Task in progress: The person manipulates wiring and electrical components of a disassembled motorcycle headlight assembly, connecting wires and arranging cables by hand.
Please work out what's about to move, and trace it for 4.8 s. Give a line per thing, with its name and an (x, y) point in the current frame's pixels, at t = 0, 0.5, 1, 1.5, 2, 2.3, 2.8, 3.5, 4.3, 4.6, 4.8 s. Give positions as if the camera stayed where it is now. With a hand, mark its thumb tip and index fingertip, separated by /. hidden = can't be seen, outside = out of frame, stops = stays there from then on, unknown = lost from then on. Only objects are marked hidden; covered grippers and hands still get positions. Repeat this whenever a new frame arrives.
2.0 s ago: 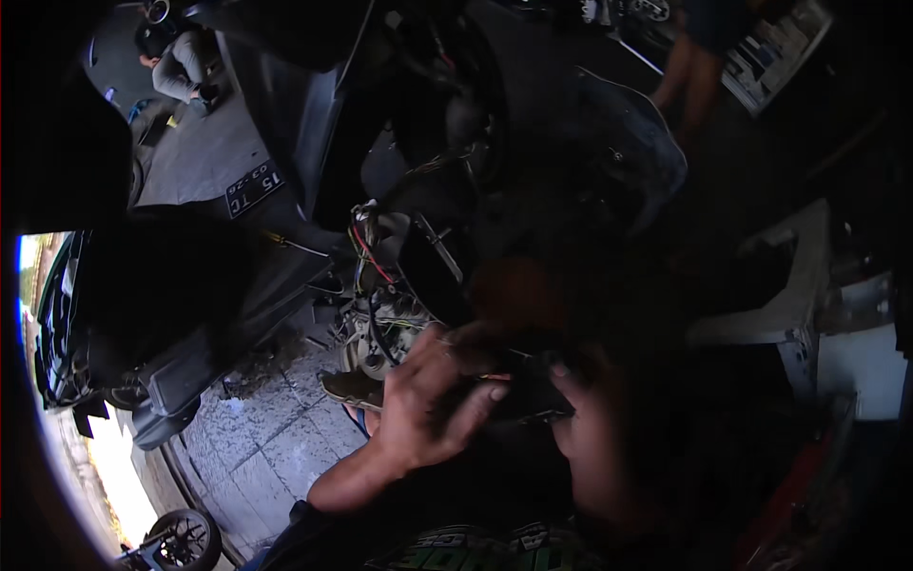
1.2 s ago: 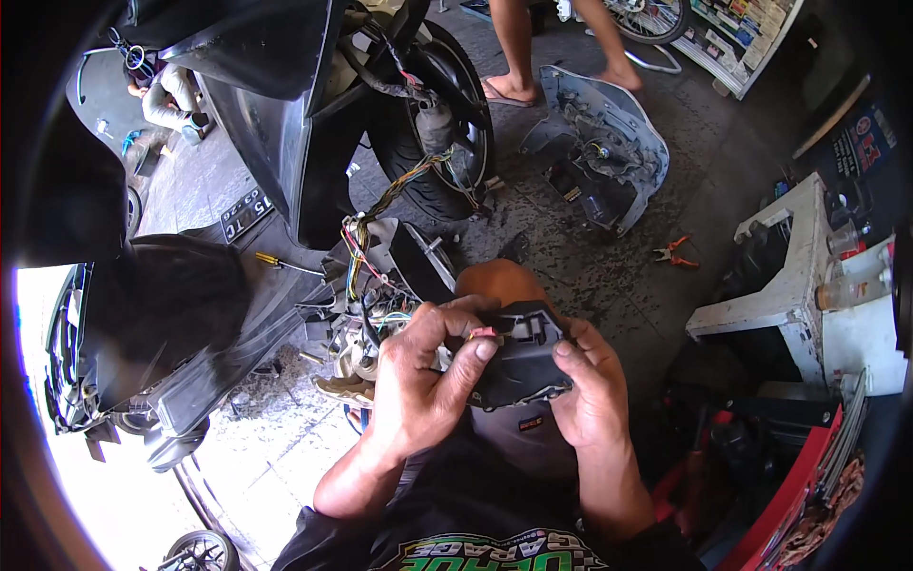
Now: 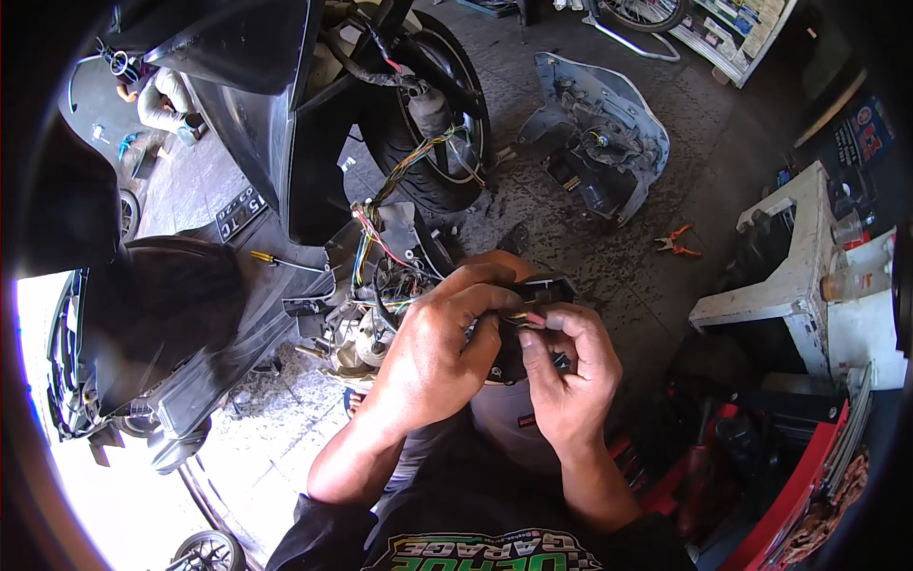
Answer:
black handlebar cover with white speedometer unit: (407, 321) (426, 364) (445, 345) (445, 344) (440, 338) (442, 336) (443, 334) (441, 334) (448, 332) stops
left hand: (490, 324)/(511, 299) (512, 310)/(528, 269) (517, 297)/(541, 261) (525, 288)/(544, 259) (525, 287)/(544, 262) (523, 290)/(542, 255) (527, 285)/(541, 253) (532, 271)/(537, 240) stops
right hand: (525, 334)/(542, 316) (530, 343)/(544, 328) (547, 351)/(560, 324) (560, 320)/(563, 304) (560, 317)/(574, 300) (562, 309)/(565, 292) (561, 289)/(559, 275) (537, 291)/(552, 270) (551, 288)/(557, 278) (558, 288)/(564, 280) (561, 281)/(566, 273)

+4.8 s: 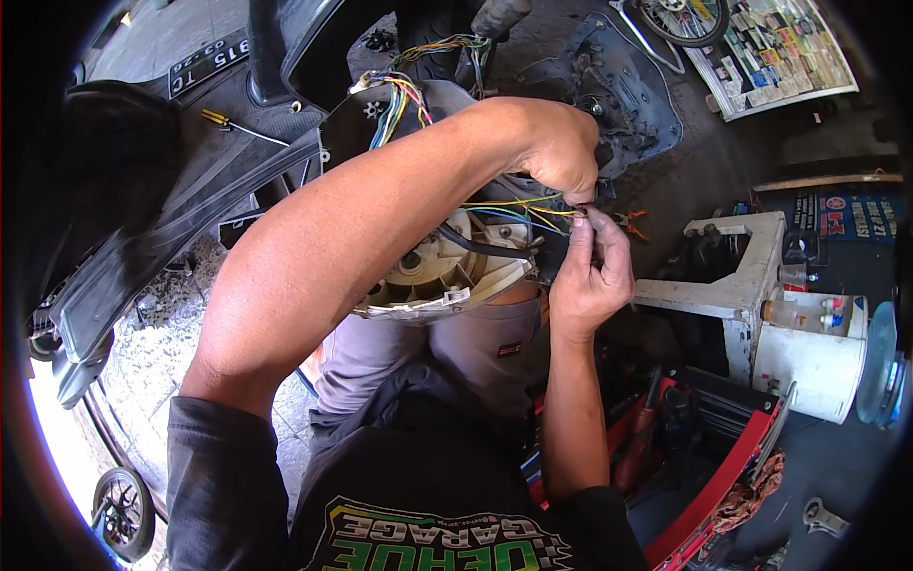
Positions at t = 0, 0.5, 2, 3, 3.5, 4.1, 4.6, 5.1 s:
left hand: (569, 197)/(565, 179) (578, 196)/(565, 180) (582, 198)/(582, 193) (576, 199)/(564, 189) (578, 205)/(554, 196) (579, 204)/(555, 195) (582, 195)/(566, 187) (583, 195)/(575, 182)
right hand: (578, 220)/(587, 214) (587, 210)/(594, 203) (590, 202)/(596, 194) (580, 221)/(582, 206) (558, 251)/(595, 233) (573, 230)/(588, 222) (584, 214)/(594, 207) (586, 213)/(594, 204)

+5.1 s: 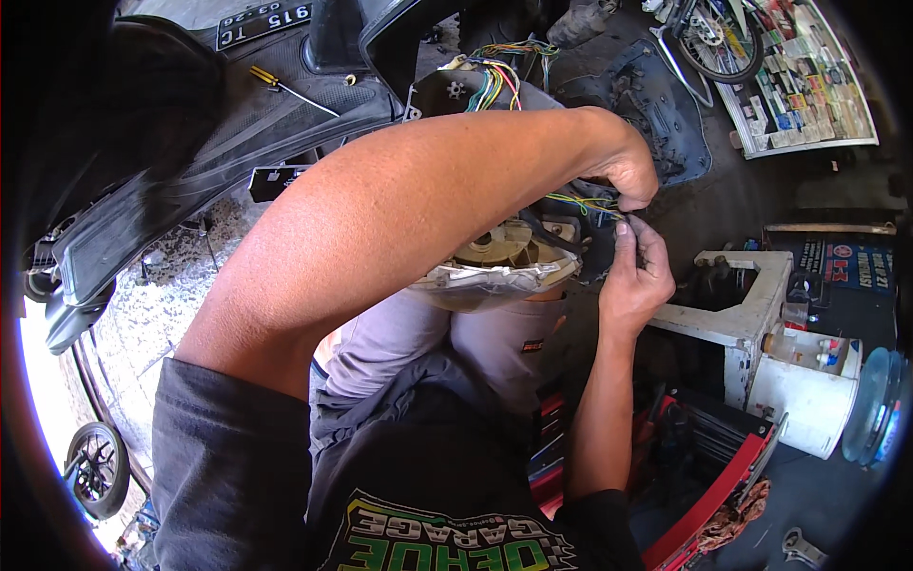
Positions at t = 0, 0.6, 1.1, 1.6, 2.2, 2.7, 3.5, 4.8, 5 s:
black handlebar cover with white speedometer unit: (499, 240) (495, 235) (492, 231) (489, 228) (480, 232) (466, 234) (458, 248) (456, 251) (447, 247)
left hand: (621, 210)/(611, 197) (623, 211)/(613, 189) (625, 206)/(615, 199) (621, 203)/(612, 199) (620, 207)/(606, 198) (617, 212)/(595, 201) (628, 228)/(608, 206) (370, 123)/(377, 106) (403, 102)/(407, 141)
right hand: (621, 227)/(629, 220) (620, 229)/(627, 223) (625, 221)/(631, 214) (624, 219)/(631, 213) (613, 233)/(619, 220) (586, 230)/(614, 224) (594, 236)/(621, 236) (600, 239)/(620, 216) (599, 257)/(611, 236)

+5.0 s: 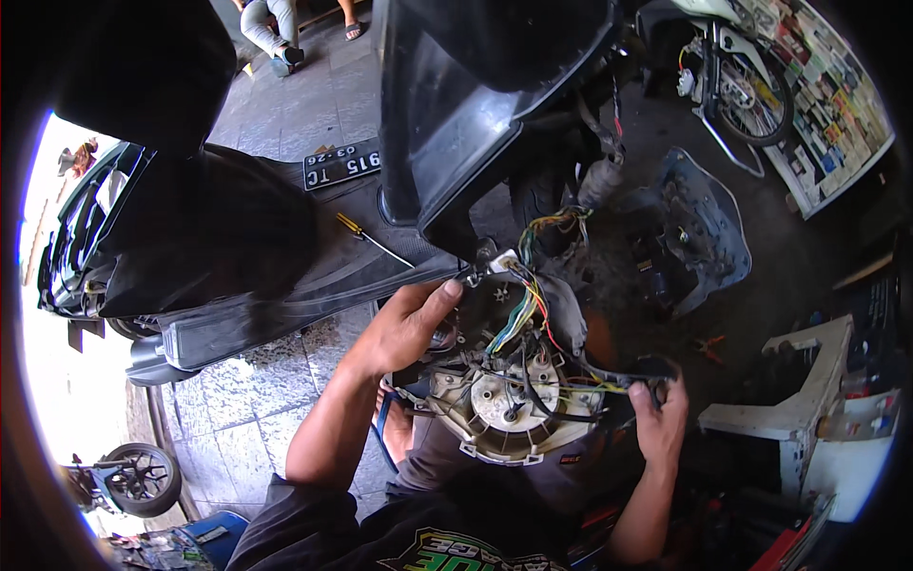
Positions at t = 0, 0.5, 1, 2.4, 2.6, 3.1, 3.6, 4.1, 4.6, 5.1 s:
black handlebar cover with white speedometer unit: (506, 378) (516, 379) (532, 394) (511, 394) (511, 394) (511, 394) (514, 386) (488, 458) (458, 470) (516, 461)
small black relay box: hidden (488, 240) (474, 383) (538, 491) (599, 487) hidden hidden hidden hidden hidden
left hand: (455, 278)/(465, 299) (495, 246)/(503, 235) (491, 426)/(481, 343) (525, 512)/(532, 486) (465, 453)/(457, 426) (446, 369)/(438, 338) (436, 358)/(424, 337) (327, 400)/(327, 385) (348, 410)/(339, 399) (447, 437)/(430, 421)
right hand: (634, 384)/(649, 361) (632, 397)/(646, 368) (712, 404)/(728, 364) (547, 487)/(530, 461) (571, 484)/(573, 459) (577, 522)/(579, 460) (635, 408)/(640, 373) (604, 508)/(624, 437) (730, 370)/(691, 355) (636, 330)/(639, 331)

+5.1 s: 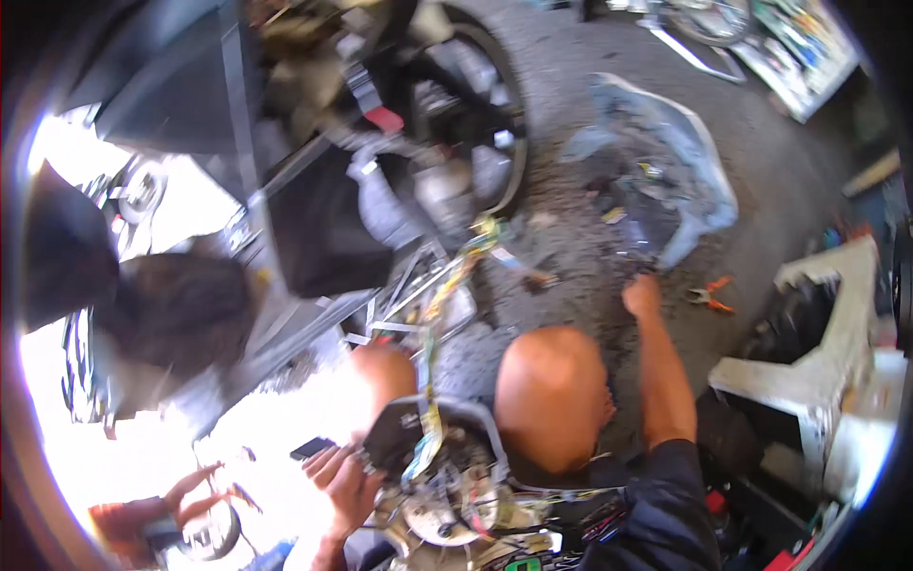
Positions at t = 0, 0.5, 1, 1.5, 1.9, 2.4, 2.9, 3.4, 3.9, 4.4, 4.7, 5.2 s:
black handlebar cover with white speedometer unit: (449, 492) (407, 502) (407, 502) (407, 502) (407, 502) (427, 481) (413, 481) (409, 477) (415, 476) (413, 476) (413, 481) (413, 486)
multicoloured wire harness: (435, 321) (435, 321) (435, 321) (435, 321) (435, 321) (431, 326) (424, 356) (429, 354) (435, 347) (418, 357) (424, 360) (431, 361)
roll of black electrical tape: hidden (676, 276) (482, 459) (449, 506) (429, 534) (461, 472) (439, 474) (444, 476) (446, 480) (445, 473) (459, 430) (430, 420)
left hand: (383, 472)/(364, 461) (349, 447)/(350, 433) (418, 466)/(432, 433) (422, 504)/(432, 493) (402, 524)/(399, 511) (449, 425)/(424, 398) (403, 433)/(423, 415) (402, 449)/(426, 429) (414, 442)/(427, 419) (413, 446)/(422, 427) (411, 450)/(425, 433) (417, 450)/(415, 407)
right hand: (625, 287)/(630, 286) (687, 281)/(691, 258) (495, 480)/(492, 443) (466, 509)/(455, 510) (434, 559)/(438, 543) (462, 505)/(479, 484) (442, 499)/(450, 478) (435, 487)/(437, 468) (424, 486)/(430, 468) (434, 466)/(432, 453) (445, 456)/(445, 445) (433, 453)/(446, 439)

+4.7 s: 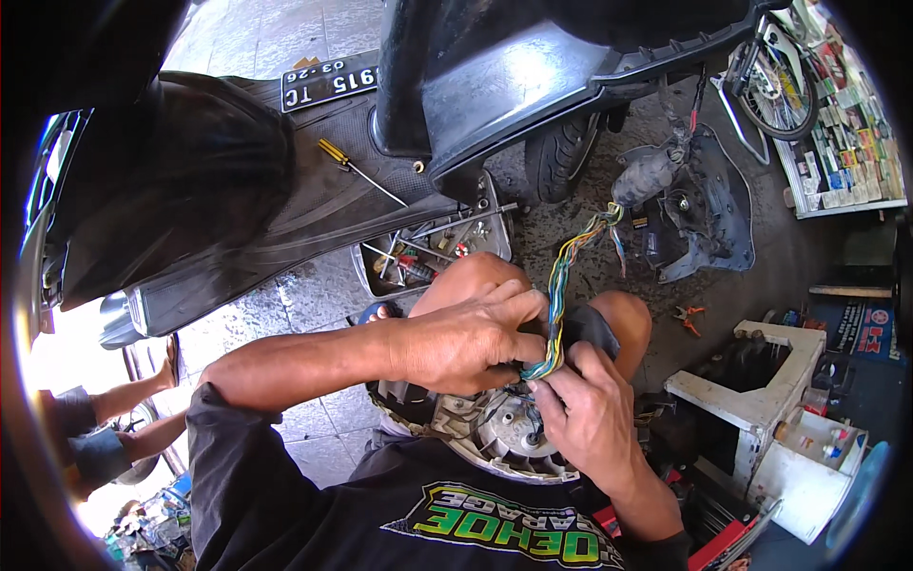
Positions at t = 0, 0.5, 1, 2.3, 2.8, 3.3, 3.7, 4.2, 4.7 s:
black handlebar cover with white speedometer unit: (499, 414) (497, 417) (514, 425) (514, 417) (512, 418) (514, 425) (511, 425) (524, 424) (526, 415)
multicoloured wire harness: (556, 293) (568, 298) (602, 306) (595, 304) (572, 302) (588, 316) (586, 311) (599, 309) (609, 314)
roll of black electrical tape: (564, 364) (542, 351) hidden (520, 387) (519, 391) hidden hidden hidden (540, 420)
left hand: (508, 380)/(539, 362) (513, 380)/(540, 336) (522, 390)/(572, 370) (524, 385)/(545, 352) (503, 388)/(541, 364) (523, 393)/(560, 365) (508, 396)/(525, 364) (514, 437)/(526, 403) (534, 441)/(538, 394)
right hand: (541, 388)/(546, 378) (533, 384)/(549, 372) (553, 383)/(565, 375) (533, 419)/(564, 369) (541, 394)/(551, 372) (541, 392)/(550, 377) (539, 395)/(548, 385) (546, 394)/(556, 384) (549, 445)/(583, 415)

